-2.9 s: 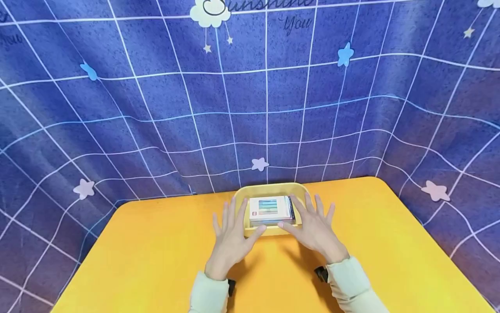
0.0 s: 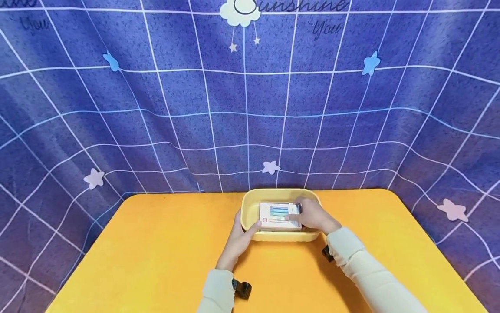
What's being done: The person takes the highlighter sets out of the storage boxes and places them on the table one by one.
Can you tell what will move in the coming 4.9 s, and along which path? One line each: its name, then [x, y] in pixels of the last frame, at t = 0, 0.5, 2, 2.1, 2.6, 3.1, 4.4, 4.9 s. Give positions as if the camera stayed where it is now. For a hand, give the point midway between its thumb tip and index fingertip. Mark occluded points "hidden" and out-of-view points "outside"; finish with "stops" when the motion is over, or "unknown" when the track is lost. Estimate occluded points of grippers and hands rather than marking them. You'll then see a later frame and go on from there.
right hand: [284, 212] [287, 215] [281, 215] [282, 212] [282, 209] [284, 207] [290, 217] [291, 226]

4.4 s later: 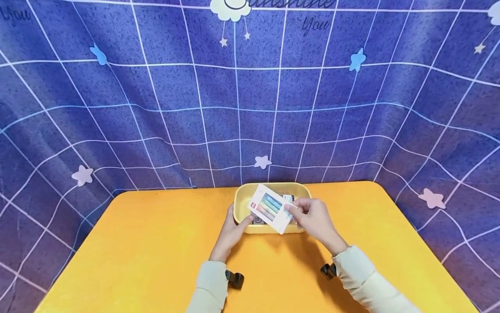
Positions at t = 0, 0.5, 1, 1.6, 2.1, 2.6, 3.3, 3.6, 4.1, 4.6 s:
white cardboard box of pastel highlighters: [271, 209] [270, 215] [270, 221] [269, 225] [269, 229] [268, 239] [265, 251] [264, 255] stops
right hand: [281, 210] [282, 218] [282, 225] [281, 231] [281, 237] [279, 249] [276, 264] [274, 269] [271, 273] [268, 277]

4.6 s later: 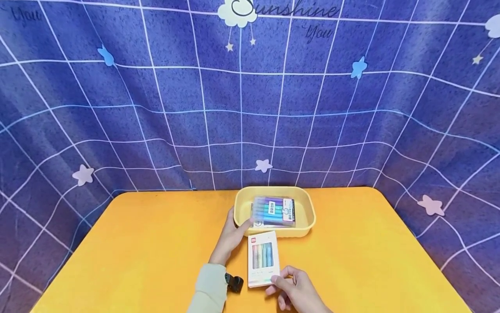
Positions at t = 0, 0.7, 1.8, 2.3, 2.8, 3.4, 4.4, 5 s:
right hand: [268, 280] [265, 281] [267, 287] [269, 287] [270, 286] [270, 287] [274, 264] [275, 254]

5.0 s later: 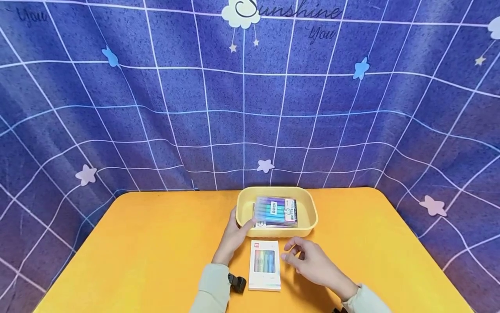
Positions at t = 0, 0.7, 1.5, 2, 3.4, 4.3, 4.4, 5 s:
right hand: [277, 254] [274, 246] [275, 239] [275, 237] [278, 222] [276, 217] stops

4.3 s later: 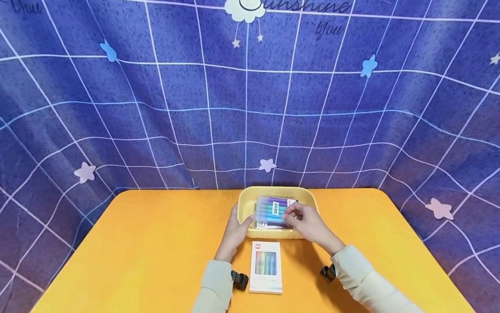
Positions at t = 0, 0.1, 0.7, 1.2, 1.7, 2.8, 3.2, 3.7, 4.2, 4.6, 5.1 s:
right hand: [278, 218] [279, 216] [279, 214] [278, 211] [277, 208] [280, 201] [282, 201] [283, 205] stops

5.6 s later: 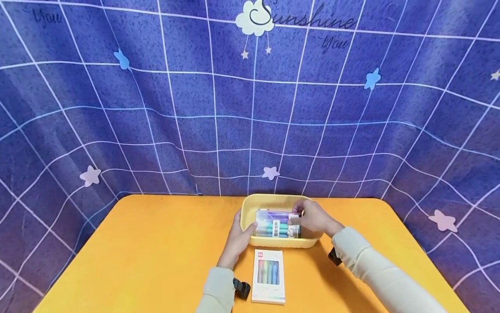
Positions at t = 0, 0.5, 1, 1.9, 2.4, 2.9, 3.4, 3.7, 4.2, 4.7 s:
clear plastic case of purple and blue highlighters: [277, 226] [278, 226] [279, 225] [283, 219] [285, 217] [289, 213] [290, 210] [293, 211] [300, 214] [301, 218]
right hand: [286, 220] [287, 223] [288, 221] [292, 215] [294, 214] [299, 209] [300, 207] [302, 207] [311, 213] [311, 217]

